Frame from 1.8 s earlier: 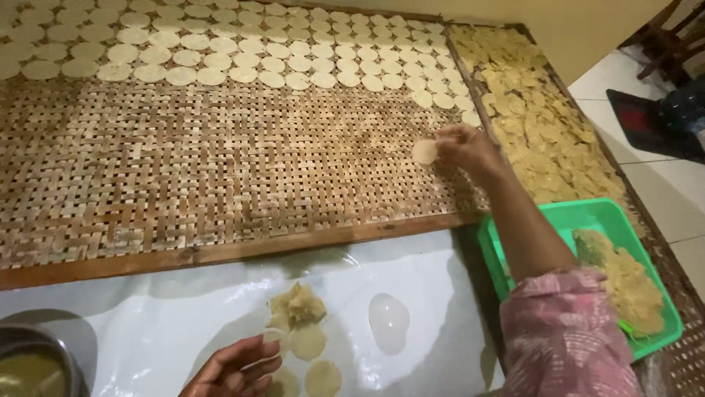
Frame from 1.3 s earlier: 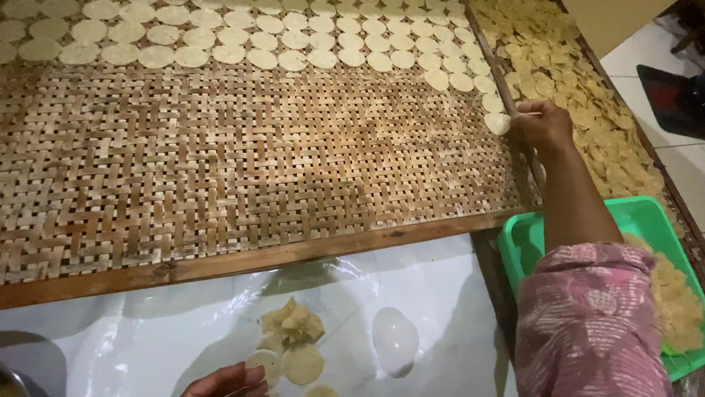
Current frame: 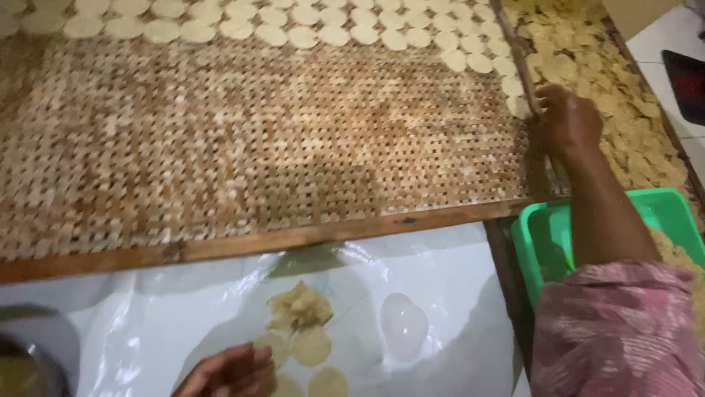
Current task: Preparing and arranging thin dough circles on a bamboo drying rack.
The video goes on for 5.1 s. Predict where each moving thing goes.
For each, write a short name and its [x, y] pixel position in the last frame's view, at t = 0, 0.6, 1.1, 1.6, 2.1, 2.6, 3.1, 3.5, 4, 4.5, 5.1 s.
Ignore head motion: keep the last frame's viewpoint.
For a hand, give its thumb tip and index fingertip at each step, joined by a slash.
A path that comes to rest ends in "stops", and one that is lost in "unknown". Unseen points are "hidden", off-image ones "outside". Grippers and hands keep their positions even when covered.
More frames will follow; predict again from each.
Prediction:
thin dough circle: [328, 385] [328, 385] [323, 373] [318, 362] [334, 356] [387, 242] [452, 137] [511, 127] [518, 127] [520, 126] [515, 123]
right hand: [539, 114]/[541, 95] [399, 252]/[406, 246] [307, 389]/[321, 379] [317, 376]/[320, 360] [340, 357]/[337, 343] [402, 243]/[397, 233] [467, 132]/[468, 124] [527, 127]/[534, 119] [534, 128]/[542, 120] [538, 125]/[543, 117] [528, 134]/[533, 125]

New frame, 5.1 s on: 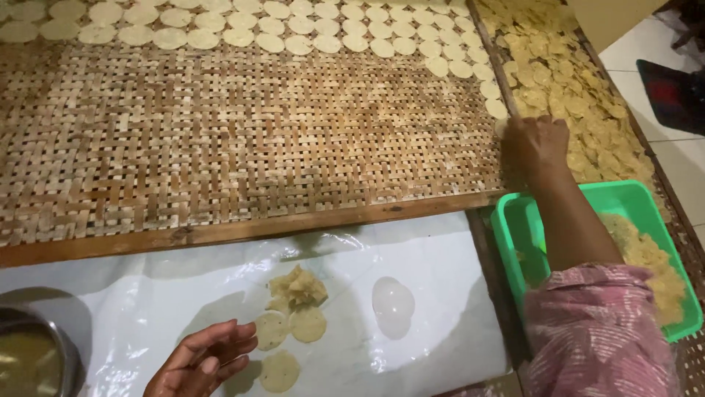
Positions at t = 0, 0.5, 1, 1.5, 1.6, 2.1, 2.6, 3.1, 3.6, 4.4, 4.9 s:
thin dough circle: [308, 324] [308, 324] [308, 324] [297, 331] [295, 331] [328, 317] [395, 194] [491, 150] [509, 149] [512, 145] [510, 156]
left hand: [210, 355]/[230, 328] [215, 357]/[236, 326] [200, 367]/[222, 326] [201, 375]/[224, 334] [201, 377]/[223, 336] [201, 375]/[225, 333] [204, 361]/[228, 321] [213, 346]/[234, 313] [215, 340]/[234, 310] [211, 344]/[231, 313] [208, 345]/[227, 313]
right hand: [512, 139]/[516, 131] [513, 134]/[514, 134] [332, 312]/[338, 306] [296, 352]/[299, 337] [298, 348]/[296, 332] [341, 320]/[335, 305] [411, 189]/[409, 180] [503, 146]/[507, 139] [523, 145]/[529, 139] [525, 143]/[528, 138] [522, 146]/[523, 137]

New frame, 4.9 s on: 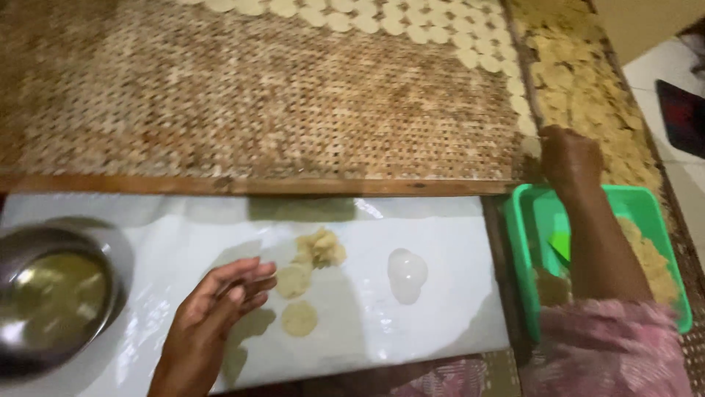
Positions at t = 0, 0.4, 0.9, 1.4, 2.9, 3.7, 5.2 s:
thin dough circle: [298, 319] [298, 319] [296, 320] [303, 309] [510, 161] [533, 169] [534, 166]
left hand: [240, 289]/[255, 265] [222, 282]/[236, 254] [226, 287]/[245, 258] [229, 288]/[247, 259] [237, 292]/[253, 266] [237, 292]/[251, 272] [237, 298]/[254, 272]
right hand: [541, 145]/[543, 137] [422, 220]/[426, 219] [292, 346]/[298, 328] [308, 322]/[301, 295] [524, 158]/[529, 147] [543, 172]/[551, 155] [546, 156]/[549, 145]

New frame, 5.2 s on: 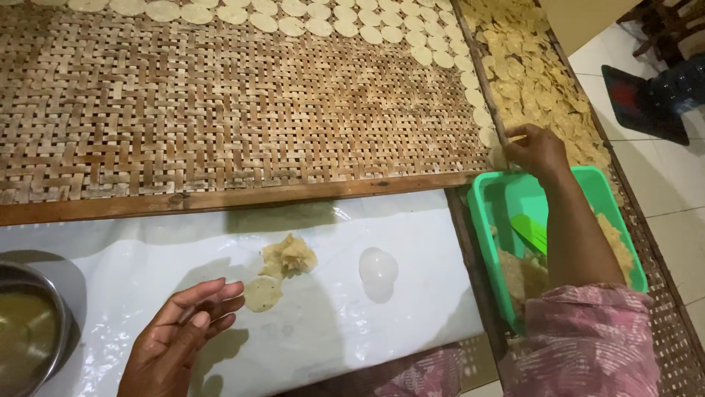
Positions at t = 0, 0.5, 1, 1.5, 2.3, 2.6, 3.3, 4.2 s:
right hand: [507, 147]/[509, 135] [507, 152]/[511, 146] [511, 158]/[513, 146] [518, 160]/[515, 148] [507, 163]/[505, 152] [505, 155]/[509, 151] [503, 152]/[504, 151] [508, 152]/[510, 152]

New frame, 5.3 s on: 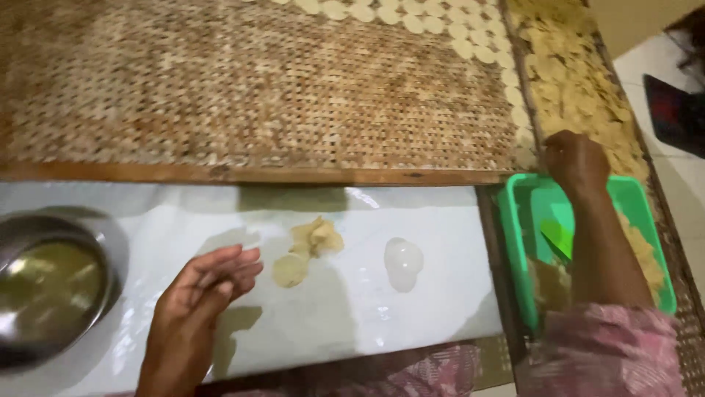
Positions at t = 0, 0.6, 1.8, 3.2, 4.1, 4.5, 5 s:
thin dough circle: [290, 270] [290, 270] [279, 280] [281, 268] [275, 266] [288, 280] [305, 260]
left hand: [230, 282]/[238, 252] [220, 271]/[224, 234] [227, 277]/[233, 239] [261, 258]/[272, 230] [236, 262]/[250, 228] [260, 267]/[280, 237] [259, 271]/[271, 240]
right hand: [544, 154]/[547, 150] [362, 244]/[353, 239] [289, 278]/[279, 271] [305, 315]/[281, 303] [324, 286]/[317, 239] [310, 272]/[304, 219] [326, 265]/[314, 218]

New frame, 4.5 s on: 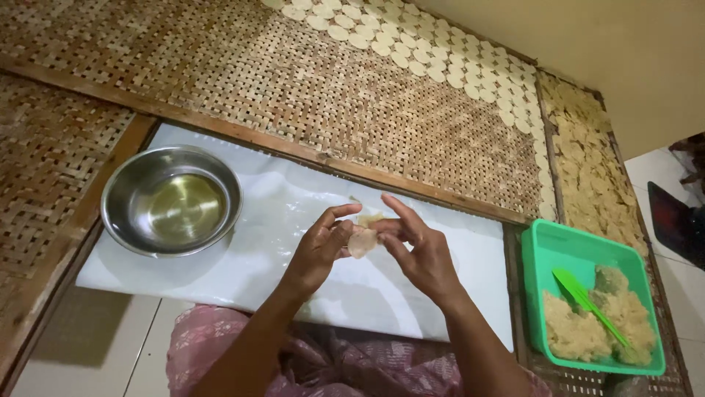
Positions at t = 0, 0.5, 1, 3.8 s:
thin dough circle: [362, 240] [375, 230] [514, 158] [528, 136]
left hand: [347, 223]/[358, 209] [345, 227]/[350, 211] [317, 251]/[323, 231] unknown
right hand: [382, 237]/[389, 193] [392, 237]/[388, 200] [527, 158]/[527, 144] [539, 135]/[547, 125]

